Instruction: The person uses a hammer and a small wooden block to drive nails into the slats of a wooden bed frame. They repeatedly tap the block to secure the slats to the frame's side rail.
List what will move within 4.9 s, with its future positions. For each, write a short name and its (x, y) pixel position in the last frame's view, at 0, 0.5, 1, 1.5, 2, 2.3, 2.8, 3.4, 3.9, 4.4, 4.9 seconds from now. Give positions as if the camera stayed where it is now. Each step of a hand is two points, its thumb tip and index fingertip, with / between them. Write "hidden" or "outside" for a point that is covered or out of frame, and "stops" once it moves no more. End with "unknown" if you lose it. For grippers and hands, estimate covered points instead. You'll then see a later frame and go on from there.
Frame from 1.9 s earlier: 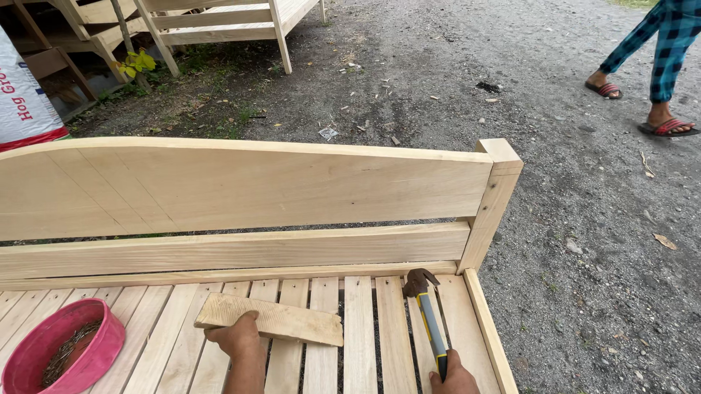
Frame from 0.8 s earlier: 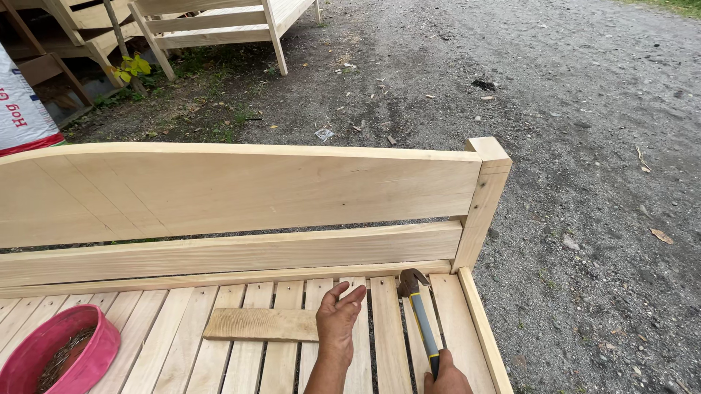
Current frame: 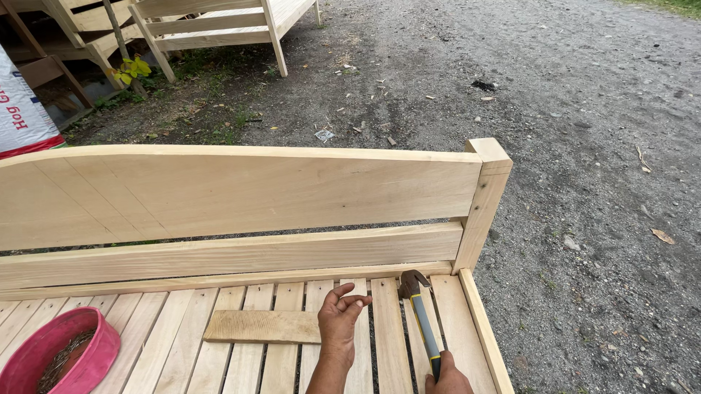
claw hammer with gray and yellow handle: (424, 325) (430, 324) (420, 306) (421, 299) (415, 291) (405, 313) (417, 311) (415, 303) (415, 308) (419, 309) (412, 297)
left hand: (359, 303)/(354, 286) (378, 361)/(388, 330) (381, 361)/(390, 329) (387, 358)/(392, 330) (388, 357)/(391, 328) (389, 357)/(391, 328) (377, 364)/(387, 333) (270, 324)/(229, 333) (285, 314)/(228, 323) (288, 323)/(232, 323) (289, 326)/(233, 321)
right hand: (424, 372)/(445, 344) (425, 365)/(445, 344) (427, 343)/(439, 331) (426, 340)/(441, 328) (420, 332)/(436, 320) (408, 343)/(426, 343) (425, 337)/(442, 344) (422, 327)/(439, 336) (423, 331)/(440, 341) (425, 332)/(442, 340) (418, 317)/(434, 322)

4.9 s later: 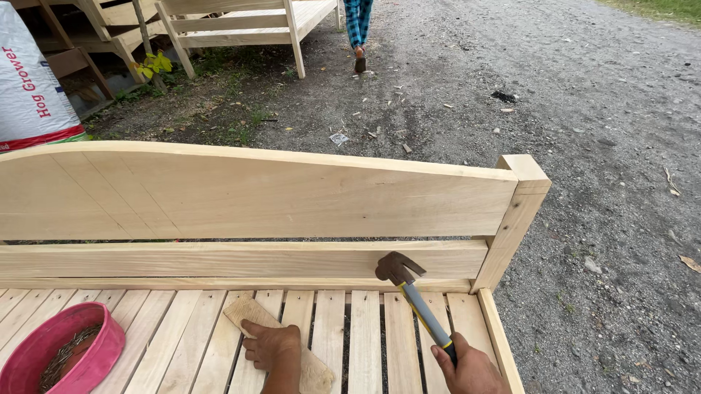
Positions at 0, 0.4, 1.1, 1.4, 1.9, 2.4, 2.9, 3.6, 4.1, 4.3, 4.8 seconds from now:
claw hammer with gray and yellow handle: (425, 314) (428, 323) (435, 336) (434, 340) (431, 340) (425, 331) (389, 313) (406, 312) (404, 366) (408, 356) (400, 320)
small wooden block: (279, 346) (277, 343) (309, 309) (316, 291) (314, 300) (336, 313) (337, 317) (339, 317) (339, 333) (340, 335) (346, 341)
left hand: (294, 335)/(238, 325) (299, 348)/(244, 342) (326, 300)/(289, 292) (333, 287)/(305, 281) (329, 297)/(297, 290) (344, 296)/(333, 271) (350, 309)/(336, 281) (355, 309)/(336, 281) (339, 284)/(331, 276) (338, 282)/(331, 276) (344, 281)/(338, 276)
right hand: (431, 336)/(446, 342) (437, 347)/(450, 357) (431, 359)/(451, 372) (427, 360)/(449, 374) (425, 362)/(446, 376) (428, 353)/(445, 372) (407, 341)/(419, 354) (426, 344)/(432, 366) (401, 382)/outside (407, 371)/(424, 385) (400, 340)/(417, 354)

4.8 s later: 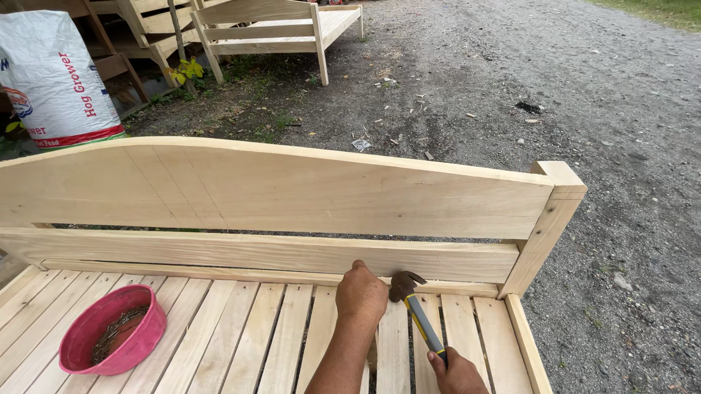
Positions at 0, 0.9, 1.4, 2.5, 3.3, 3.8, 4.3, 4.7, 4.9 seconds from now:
claw hammer with gray and yellow handle: (423, 323) (428, 308) (427, 303) (427, 315) (423, 337) stops
small wooden block: (371, 337) (374, 347) hidden hidden (379, 308) (382, 317) (310, 237) (319, 279) (313, 291)
left hand: (371, 279)/(365, 274) (375, 283)/(369, 277) (377, 278)/(369, 274) (383, 276)/(371, 270) (395, 306)/(384, 288) (390, 316)/(383, 293) (305, 223)/(305, 199) (318, 267)/(316, 245) (312, 277)/(310, 255)
right hand: (422, 342)/(438, 358) (433, 342)/(444, 358) (438, 338)/(449, 357) (437, 338)/(451, 362) (431, 368)/(446, 386) stops

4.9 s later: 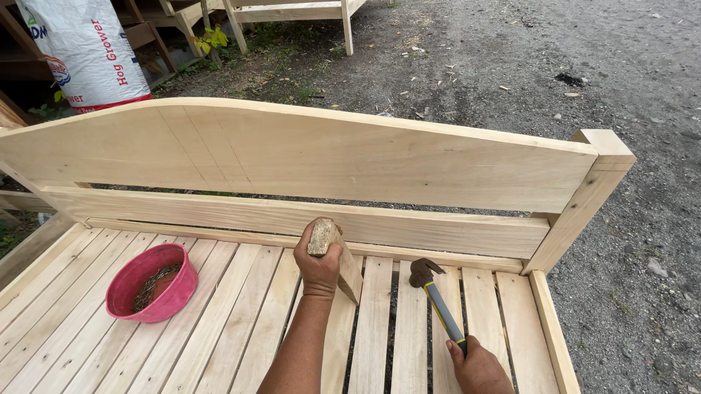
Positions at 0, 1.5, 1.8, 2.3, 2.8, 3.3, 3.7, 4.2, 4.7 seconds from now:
claw hammer with gray and yellow handle: (444, 312) (402, 284) (410, 262) (421, 256) (453, 278) (441, 322) (442, 373) (427, 352) (422, 338)
small wooden block: (335, 258) (353, 271) (352, 266) (357, 265) (365, 268) (350, 269) (355, 269) (355, 264) (352, 258)
left hand: (334, 245)/(333, 224) (364, 268)/(360, 245) (366, 268)/(356, 242) (371, 273)/(363, 245) (376, 276)/(363, 249) (361, 268)/(357, 253) (363, 235)/(367, 230) (361, 232)/(366, 231) (356, 227)/(358, 227)
right hand: (446, 339)/(462, 359) (415, 308)/(425, 331) (420, 295)/(424, 315) (437, 288)/(439, 308) (466, 307)/(468, 335) (441, 340)/(454, 366) (461, 386)/(459, 365) (445, 358)/(446, 349) (440, 340)/(438, 334)

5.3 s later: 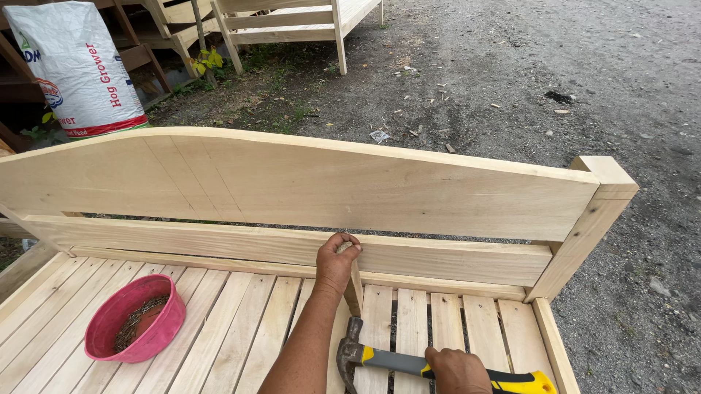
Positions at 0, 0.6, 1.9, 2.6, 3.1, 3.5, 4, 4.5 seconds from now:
claw hammer with gray and yellow handle: (422, 367) (446, 331) (426, 353) (419, 317) (415, 313) (417, 315) (433, 337) (406, 334)
left hand: (359, 246)/(356, 245) (355, 274)/(343, 239) (369, 290)/(364, 291) (369, 290)/(364, 292) (368, 290)/(364, 291) (366, 289)/(363, 291) (360, 289)/(357, 287) (339, 315)/(321, 286)
right hand: (442, 372)/(438, 366) (452, 365)/(465, 370) (427, 381)/(441, 378) (428, 346)/(443, 354) (424, 341)/(440, 355) (424, 340)/(443, 354) (427, 356)/(444, 377) (398, 350)/(413, 372)

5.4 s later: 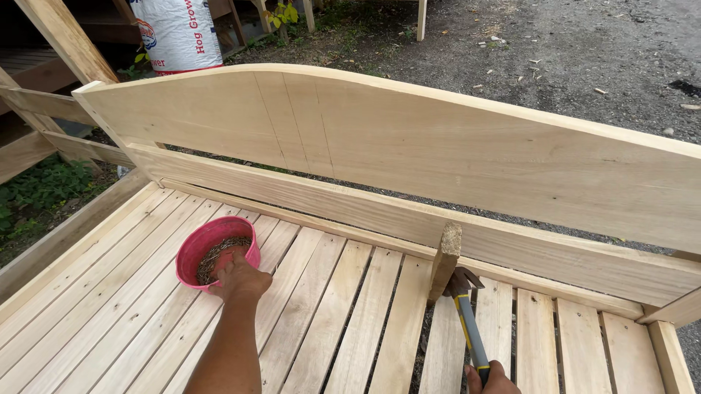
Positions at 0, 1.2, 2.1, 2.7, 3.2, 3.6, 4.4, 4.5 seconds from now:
claw hammer with gray and yellow handle: (471, 332) (479, 334) (482, 337) (484, 336) (488, 336) (488, 334) (513, 339) (512, 339)
pink plastic bowl of nails: (218, 254) (341, 280) (349, 284) stops
left hand: (263, 282)/(239, 252) (350, 280)/(344, 268) (357, 267)/(356, 254) (349, 260)/(353, 253) (355, 266)/(354, 255) (392, 285)/(396, 278) (442, 273)/(440, 270) (441, 274)/(439, 270)
right hand: (461, 356)/(484, 369) (490, 372)/(507, 383) (493, 375)/(508, 391) (496, 375)/(510, 391) (498, 374)/(512, 390) (495, 374)/outside (517, 375)/(536, 392) (518, 376)/(537, 393)

